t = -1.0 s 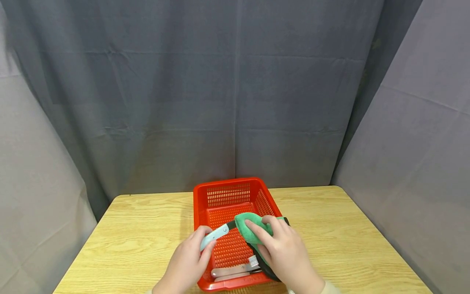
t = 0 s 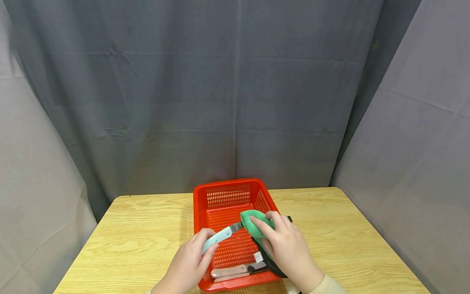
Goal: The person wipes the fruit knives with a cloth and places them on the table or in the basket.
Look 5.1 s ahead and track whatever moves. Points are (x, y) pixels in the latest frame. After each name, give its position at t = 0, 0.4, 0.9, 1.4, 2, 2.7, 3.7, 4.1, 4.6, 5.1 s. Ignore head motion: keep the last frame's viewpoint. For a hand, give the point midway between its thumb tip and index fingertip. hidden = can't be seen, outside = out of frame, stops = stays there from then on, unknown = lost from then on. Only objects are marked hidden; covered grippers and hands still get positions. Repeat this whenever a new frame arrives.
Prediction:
fruit knife with light blue handle: (225, 234) (225, 234) (226, 234) (225, 237) (229, 246) (234, 254) (236, 263) (236, 255) (238, 243) (238, 243)
green cloth with black edging: (264, 234) (265, 233) (270, 232) (271, 231) (271, 231) (272, 232) (272, 234) (272, 233) (286, 226) (317, 220)
left hand: (224, 239) (223, 240) (223, 240) (222, 241) (229, 247) (234, 255) (230, 265) (235, 254) (220, 238) (198, 229)
right hand: (262, 226) (262, 226) (269, 220) (271, 219) (271, 220) (272, 221) (271, 222) (273, 222) (290, 213) (322, 205)

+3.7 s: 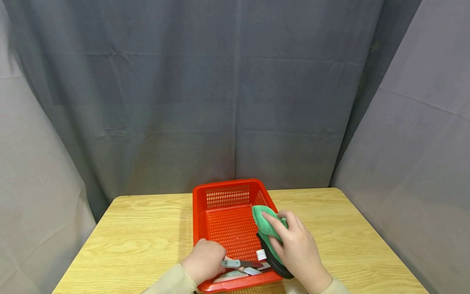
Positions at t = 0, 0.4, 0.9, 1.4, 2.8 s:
fruit knife with light blue handle: (235, 264) (236, 256) (237, 244) stops
green cloth with black edging: (271, 234) (272, 234) (285, 227) (317, 221) (320, 247)
left hand: (229, 266) (234, 255) (219, 239) (197, 230) (189, 240)
right hand: (271, 223) (272, 223) (289, 214) (321, 206) (315, 239)

